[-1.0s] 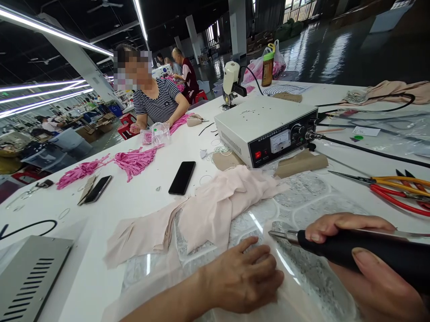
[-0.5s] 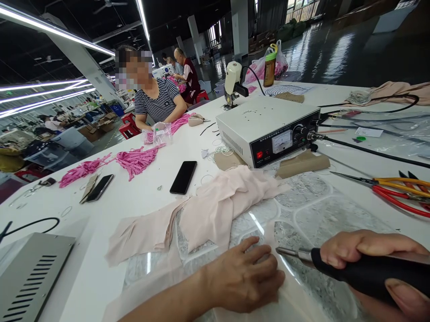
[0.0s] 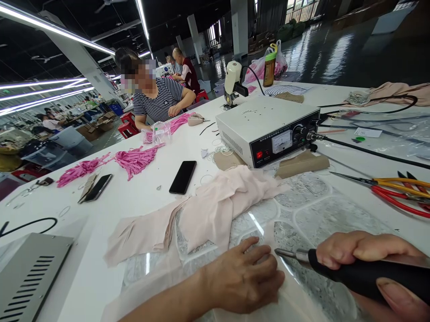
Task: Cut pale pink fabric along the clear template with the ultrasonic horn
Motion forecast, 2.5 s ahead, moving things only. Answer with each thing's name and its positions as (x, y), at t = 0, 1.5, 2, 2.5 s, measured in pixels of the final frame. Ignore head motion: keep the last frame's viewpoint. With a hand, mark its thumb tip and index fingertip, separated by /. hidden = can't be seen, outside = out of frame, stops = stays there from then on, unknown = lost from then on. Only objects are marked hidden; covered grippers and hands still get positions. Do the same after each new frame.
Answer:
black ultrasonic horn with metal tip: (370, 276) (374, 250) (374, 249) (370, 261)
right hand: (378, 270)/(361, 256) (365, 245)/(359, 233) (362, 245)/(354, 232) (382, 260)/(360, 241)

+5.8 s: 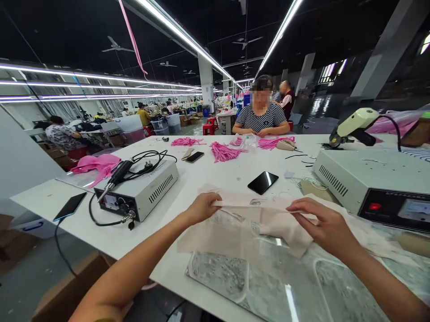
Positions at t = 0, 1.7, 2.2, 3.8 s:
sheer pale pink fabric piece: (247, 225) (230, 204) (223, 200) (223, 200)
sheer pale pink fabric piece: (295, 224) (295, 224) (312, 226) (314, 294)
left hand: (226, 215)/(226, 211) (217, 196)/(218, 192) (291, 236)/(291, 238) (290, 301)/(289, 303)
right hand: (296, 220)/(291, 220) (268, 188)/(269, 185) (334, 227)/(335, 223) unknown

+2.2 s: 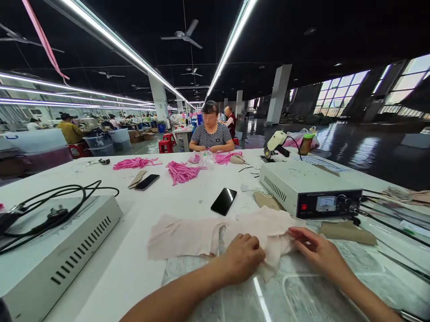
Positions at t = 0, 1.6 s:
sheer pale pink fabric piece: (272, 237) outside
left hand: (261, 260)/(261, 263) outside

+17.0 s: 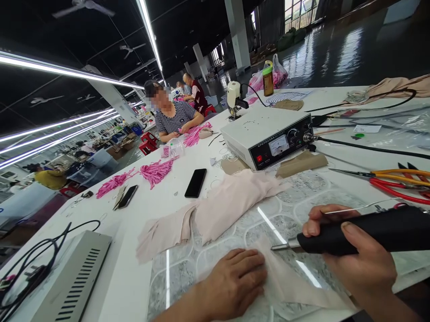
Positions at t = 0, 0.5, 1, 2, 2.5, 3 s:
black ultrasonic horn with metal tip: hidden hidden (337, 234) hidden hidden (321, 237)
left hand: (262, 290)/(267, 277) (259, 271)/(260, 269) (265, 273)/(260, 270) (266, 277)/(261, 272) stops

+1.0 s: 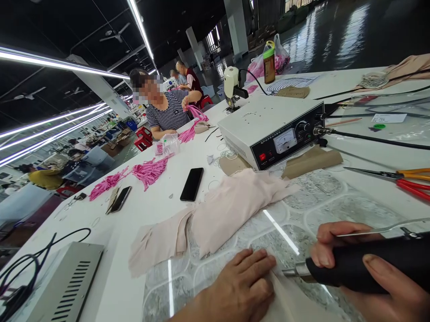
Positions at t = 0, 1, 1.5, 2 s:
black ultrasonic horn with metal tip: (373, 266) hidden hidden (345, 262)

